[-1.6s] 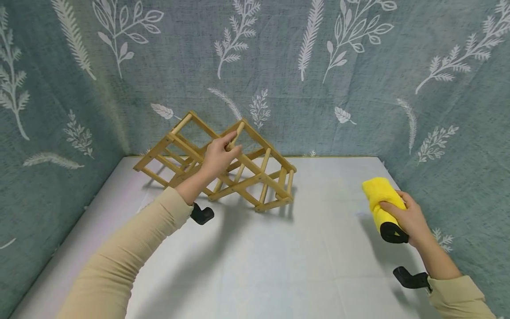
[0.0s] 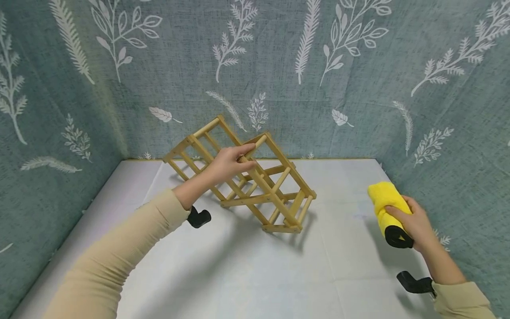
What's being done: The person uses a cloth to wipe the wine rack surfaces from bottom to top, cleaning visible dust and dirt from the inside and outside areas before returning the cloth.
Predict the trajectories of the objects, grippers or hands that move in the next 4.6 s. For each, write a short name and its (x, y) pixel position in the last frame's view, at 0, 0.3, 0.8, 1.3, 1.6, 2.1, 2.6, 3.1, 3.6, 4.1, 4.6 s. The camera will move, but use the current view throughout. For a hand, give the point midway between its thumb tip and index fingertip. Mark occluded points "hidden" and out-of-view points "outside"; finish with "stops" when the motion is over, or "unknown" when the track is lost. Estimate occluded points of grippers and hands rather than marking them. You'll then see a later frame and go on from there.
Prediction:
wooden folding wine rack: (241, 175) (227, 177) (206, 183) (208, 183) (220, 188) (225, 190) (233, 193) (255, 187) (256, 187) (250, 173) (256, 164)
yellow cloth with black trim: (390, 213) (388, 213) (381, 209) (378, 209) (379, 210) (378, 210) (376, 210) (384, 215) (381, 212) (377, 211) (376, 211)
left hand: (250, 154) (229, 157) (190, 162) (194, 164) (201, 166) (204, 169) (216, 169) (237, 158) (253, 174) (229, 161) (226, 149)
right hand: (383, 201) (381, 201) (374, 199) (371, 197) (372, 198) (370, 199) (369, 198) (377, 201) (374, 199) (370, 198) (368, 199)

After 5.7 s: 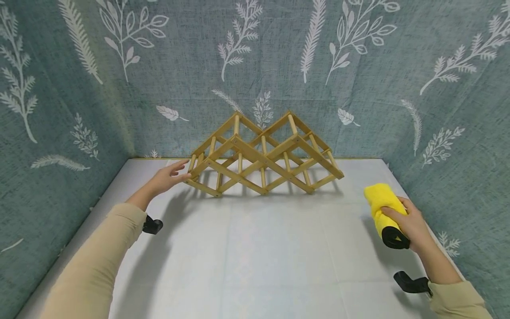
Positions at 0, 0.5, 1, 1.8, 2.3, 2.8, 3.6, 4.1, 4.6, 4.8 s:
yellow cloth with black trim: (386, 214) (386, 214) (384, 214) (312, 203) (327, 198) (328, 195) (331, 190) (339, 190) (348, 190) (344, 187)
right hand: (379, 202) (378, 201) (374, 200) (302, 193) (320, 187) unknown

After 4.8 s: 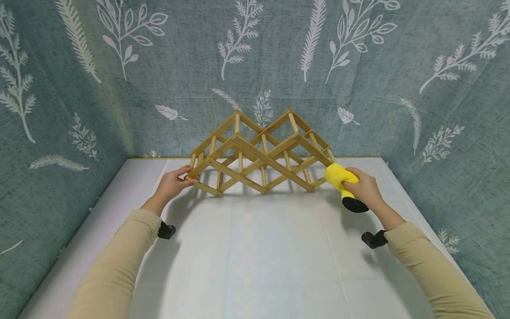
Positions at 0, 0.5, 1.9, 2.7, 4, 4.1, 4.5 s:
yellow cloth with black trim: (345, 185) (303, 152) hidden (332, 155) (292, 163) (289, 164) (310, 144)
right hand: (336, 175) (297, 141) unknown

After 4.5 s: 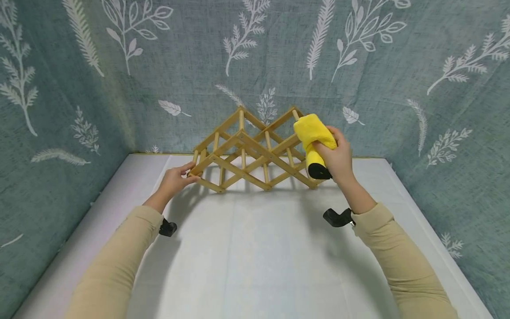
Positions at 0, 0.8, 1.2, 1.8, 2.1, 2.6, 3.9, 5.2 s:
yellow cloth with black trim: (315, 144) (311, 190) (275, 168) (277, 162) (300, 194) (263, 178) (270, 192) (244, 195)
right hand: (309, 136) (301, 180) (268, 158) (269, 154) (289, 183) (257, 167) (262, 183) (233, 186)

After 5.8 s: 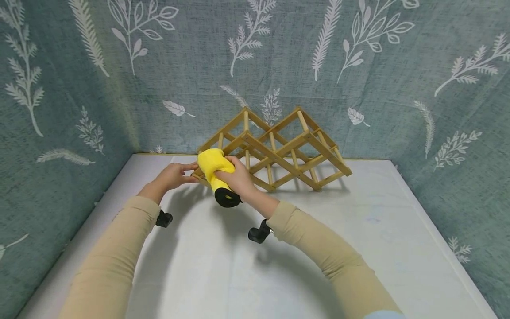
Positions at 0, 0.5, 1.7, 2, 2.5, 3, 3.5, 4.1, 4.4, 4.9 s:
yellow cloth with black trim: (218, 175) (250, 201) (218, 200) (245, 197) (228, 204) (220, 200) (215, 197) (213, 197) (219, 192) (223, 186)
right hand: (214, 168) (242, 190) (214, 192) (239, 189) (221, 195) (214, 192) (209, 190) (208, 189) (212, 184) (218, 177)

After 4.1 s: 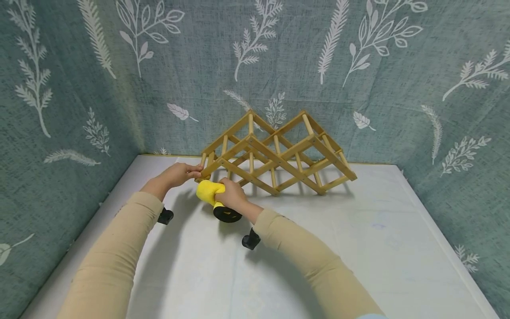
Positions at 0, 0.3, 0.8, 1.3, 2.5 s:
yellow cloth with black trim: (217, 198) (223, 194) (227, 189) (234, 190) hidden
right hand: (212, 190) (216, 186) (222, 179) (230, 181) unknown

